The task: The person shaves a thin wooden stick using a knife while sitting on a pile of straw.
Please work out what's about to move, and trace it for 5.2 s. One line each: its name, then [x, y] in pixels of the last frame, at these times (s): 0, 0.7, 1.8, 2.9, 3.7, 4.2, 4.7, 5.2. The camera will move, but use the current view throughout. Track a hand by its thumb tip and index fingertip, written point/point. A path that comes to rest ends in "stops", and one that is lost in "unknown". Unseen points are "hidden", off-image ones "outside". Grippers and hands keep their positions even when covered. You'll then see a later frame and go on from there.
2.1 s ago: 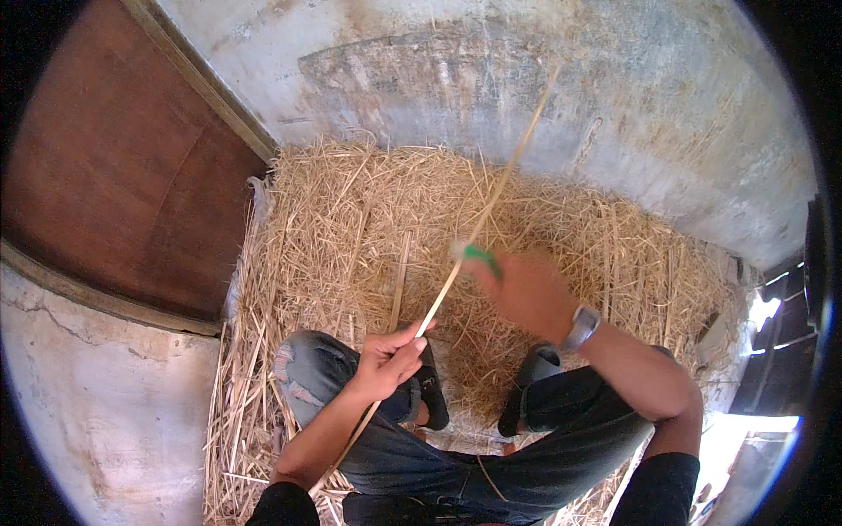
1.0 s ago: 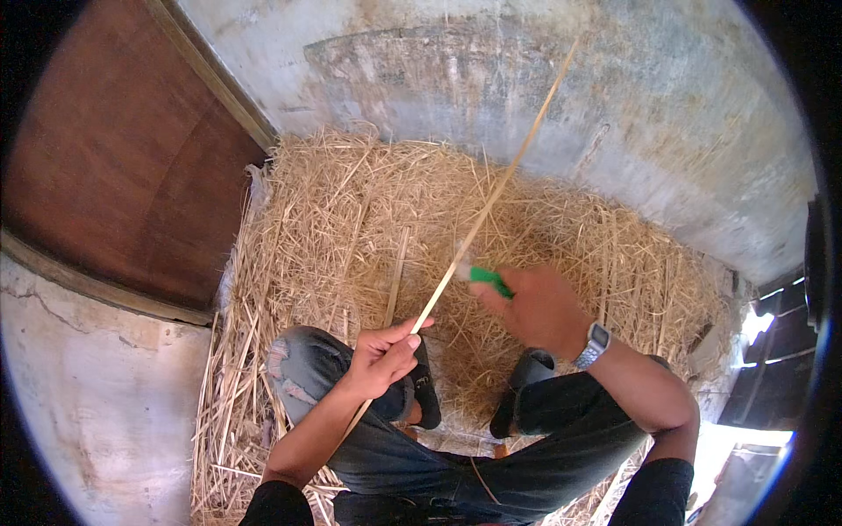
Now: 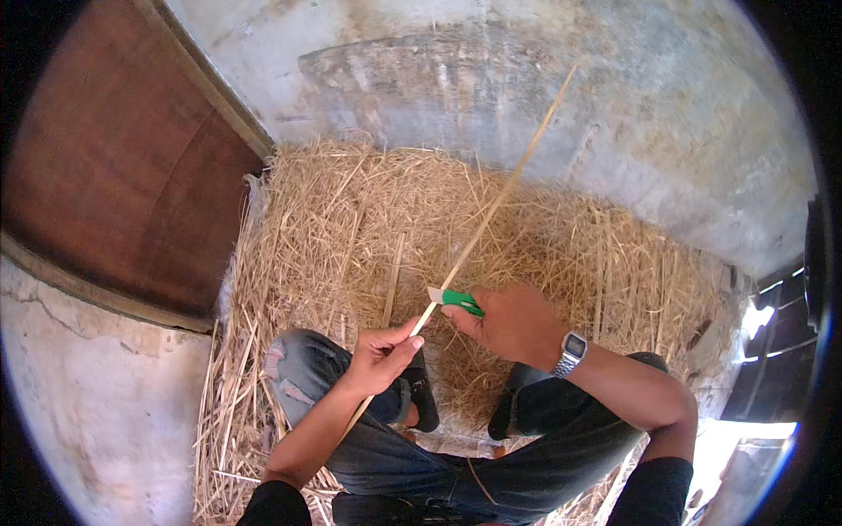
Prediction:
long thin wooden stick: [451, 275] [431, 266] [439, 281] [426, 280] [424, 283] [423, 288] [428, 285] [423, 291]
green utility knife: [458, 300] [470, 245] [478, 236] [435, 303] stops
left hand: [417, 344]/[425, 319] [408, 329]/[412, 304] [413, 338]/[417, 312] [412, 311]/[428, 293] [418, 305]/[428, 322] stops
right hand: [453, 313]/[488, 311] [461, 259]/[492, 253] [449, 257]/[472, 271] [428, 316]/[450, 321] [428, 314]/[448, 320] [430, 315]/[447, 326] [429, 313]/[439, 321] [425, 315]/[447, 327]

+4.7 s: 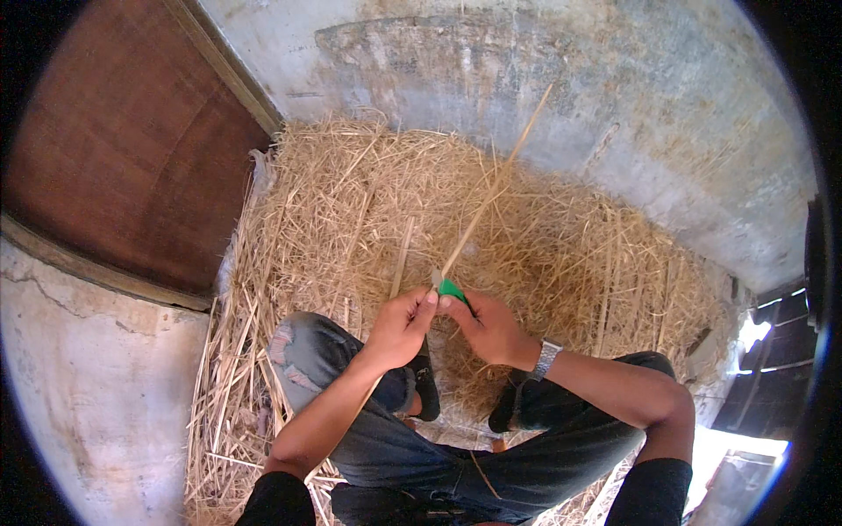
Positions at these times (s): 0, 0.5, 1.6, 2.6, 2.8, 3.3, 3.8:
long thin wooden stick: [445, 272] [440, 278] [437, 279] [433, 274] [435, 273] [449, 268] [459, 260]
green utility knife: [451, 291] [451, 294] [449, 292] [446, 291] [451, 290] [504, 225] [499, 233]
left hand: [435, 296]/[438, 308] [434, 290]/[438, 309] [434, 287]/[439, 303] [432, 290]/[428, 322] [428, 294]/[437, 317] [422, 310]/[435, 318] [419, 318]/[433, 329]
right hand: [446, 302]/[453, 310] [442, 304]/[462, 317] [445, 303]/[457, 315] [443, 308]/[467, 301] [447, 299]/[464, 298] [485, 248]/[510, 259] [518, 226]/[537, 232]

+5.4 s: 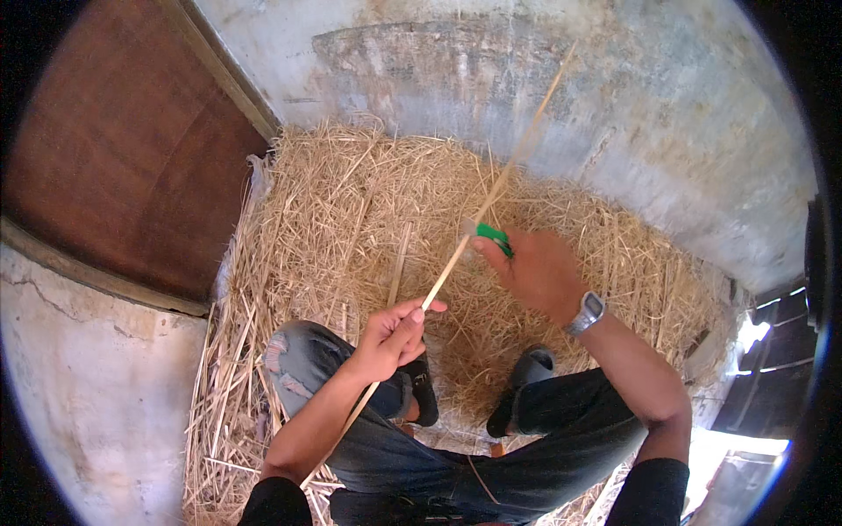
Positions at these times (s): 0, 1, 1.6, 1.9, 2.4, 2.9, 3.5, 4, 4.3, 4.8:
long thin wooden stick: [457, 255] [480, 242] [483, 247] [487, 255] [525, 261] [519, 238] [496, 216] [522, 220] [546, 231] [530, 200]
green utility knife: [492, 235] [513, 231] [645, 147] [526, 227] [625, 165] [455, 323] [450, 324] [667, 149] [553, 235] [545, 243]
left hand: [419, 312]/[443, 305] [421, 331]/[440, 317] [417, 341]/[439, 325] [429, 331]/[453, 321] [441, 359]/[460, 352] [432, 343]/[452, 340] [414, 334]/[432, 342] [421, 347]/[436, 358] [447, 349]/[468, 354] [418, 344]/[446, 334]
right hand: [478, 255]/[511, 265] [505, 236]/[530, 250] [643, 146]/[636, 186] [497, 236]/[496, 248] [598, 156]/[589, 178] [450, 338]/[480, 326] [441, 348]/[479, 335] [660, 154]/[659, 200] [513, 251]/[521, 259] [529, 260]/[537, 254]

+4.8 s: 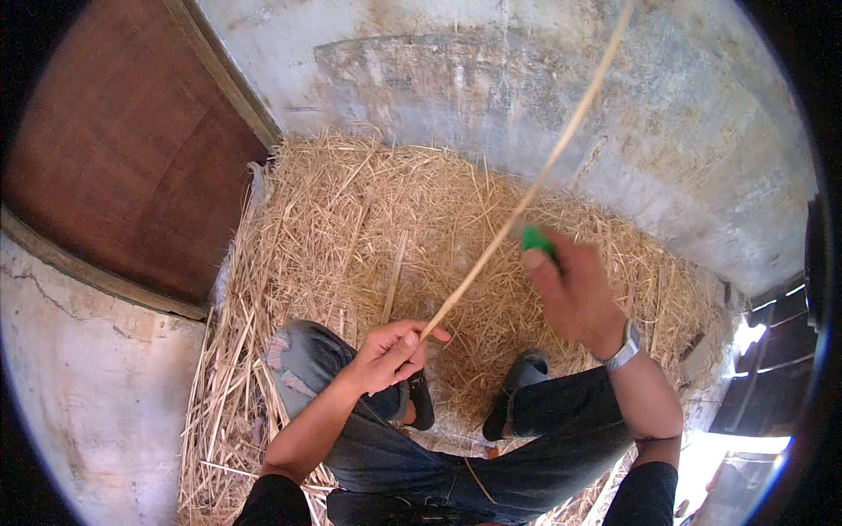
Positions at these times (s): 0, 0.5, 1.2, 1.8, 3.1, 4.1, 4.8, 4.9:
long thin wooden stick: [524, 204] [500, 196] [524, 194] [521, 195] [517, 216] [493, 375] [473, 408] [503, 435]
green utility knife: [537, 242] [472, 282] [602, 207] [460, 315] [698, 196] [506, 440] [578, 472] [602, 484]
left hand: [416, 340]/[443, 330] [419, 325]/[428, 305] [432, 333]/[439, 325] [428, 329]/[446, 316] [418, 357]/[444, 340] [438, 450]/[455, 434] [408, 489]/[434, 459] [413, 507]/[440, 475]
right hand: [521, 257]/[529, 254] [462, 301]/[498, 290] [573, 208]/[571, 213] [456, 329]/[485, 313] [694, 202]/[669, 234] [492, 455]/[503, 452] [567, 487]/[555, 489] [595, 504]/[575, 498]

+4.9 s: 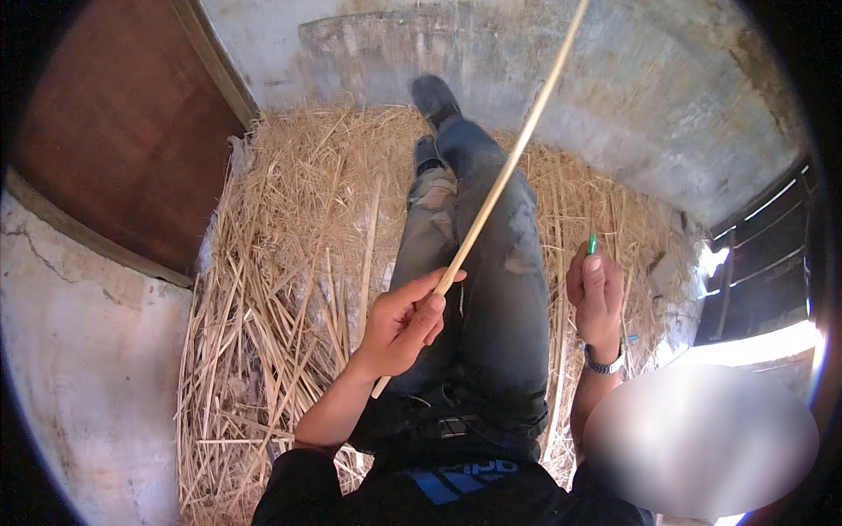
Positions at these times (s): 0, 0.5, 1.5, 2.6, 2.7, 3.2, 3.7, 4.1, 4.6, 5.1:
long thin wooden stick: [495, 192] [469, 198] [449, 201] [457, 188] [461, 185] [475, 205] [466, 203] [478, 201] [480, 185] [468, 196]
green utility knife: [592, 246] [503, 240] [449, 253] [493, 227] [475, 249] [557, 134] [481, 202] [581, 121] [473, 239] [457, 259]
left hand: [441, 297]/[455, 269] [436, 276]/[441, 280] [424, 289]/[421, 298] [427, 276]/[427, 288] [428, 276]/[428, 288] [385, 352]/[386, 352] [413, 317]/[413, 317] [380, 355]/[380, 355] [417, 301]/[420, 307] [429, 278]/[434, 295]
right hand: [595, 255]/[579, 285] [493, 249]/[508, 262] [442, 267]/[473, 262] [481, 234]/[498, 245] [465, 260]/[490, 260] [552, 136]/[554, 166] [475, 211]/[487, 214] [579, 118]/[578, 151] [467, 255]/[493, 255] [452, 273]/[482, 272]

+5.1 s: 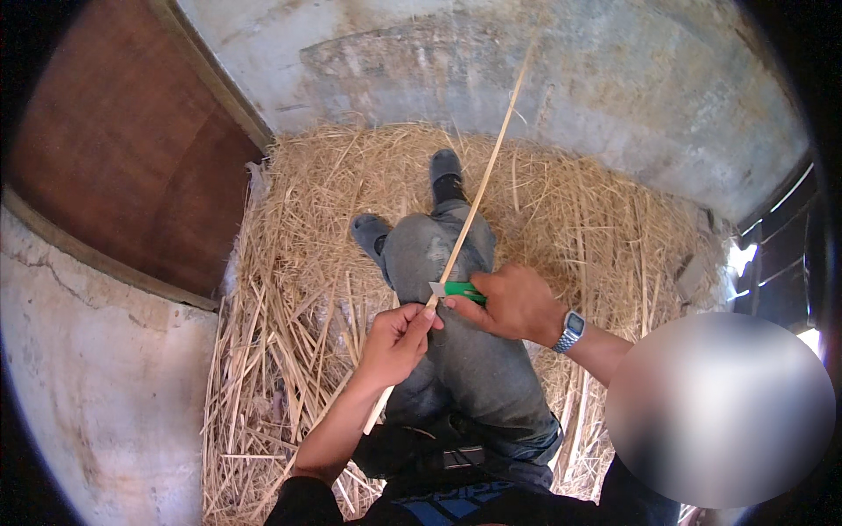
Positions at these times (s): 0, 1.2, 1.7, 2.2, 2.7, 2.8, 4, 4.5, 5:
long thin wooden stick: [468, 222] [462, 245] [491, 229] [496, 218] [502, 217] [499, 219] [486, 234] [479, 234] [487, 225]
green utility knife: [459, 289] [482, 230] [568, 134] [524, 203] [567, 196] [501, 254] [485, 275] [516, 203] [492, 251]
left hand: [430, 310]/[437, 326] [382, 411]/[386, 416] [362, 422]/[363, 422] [403, 361]/[410, 354] [414, 354]/[416, 350] [418, 352]/[418, 348] [422, 352]/[421, 345] [388, 381]/[388, 374] [408, 360]/[405, 350]
right hand: [452, 306]/[487, 301] [473, 252]/[502, 254] [558, 138]/[569, 176] [503, 205]/[513, 224] [554, 202]/[565, 202] [494, 267]/[515, 264] [471, 288]/[503, 288] [508, 216]/[528, 228] [482, 259]/[508, 265]

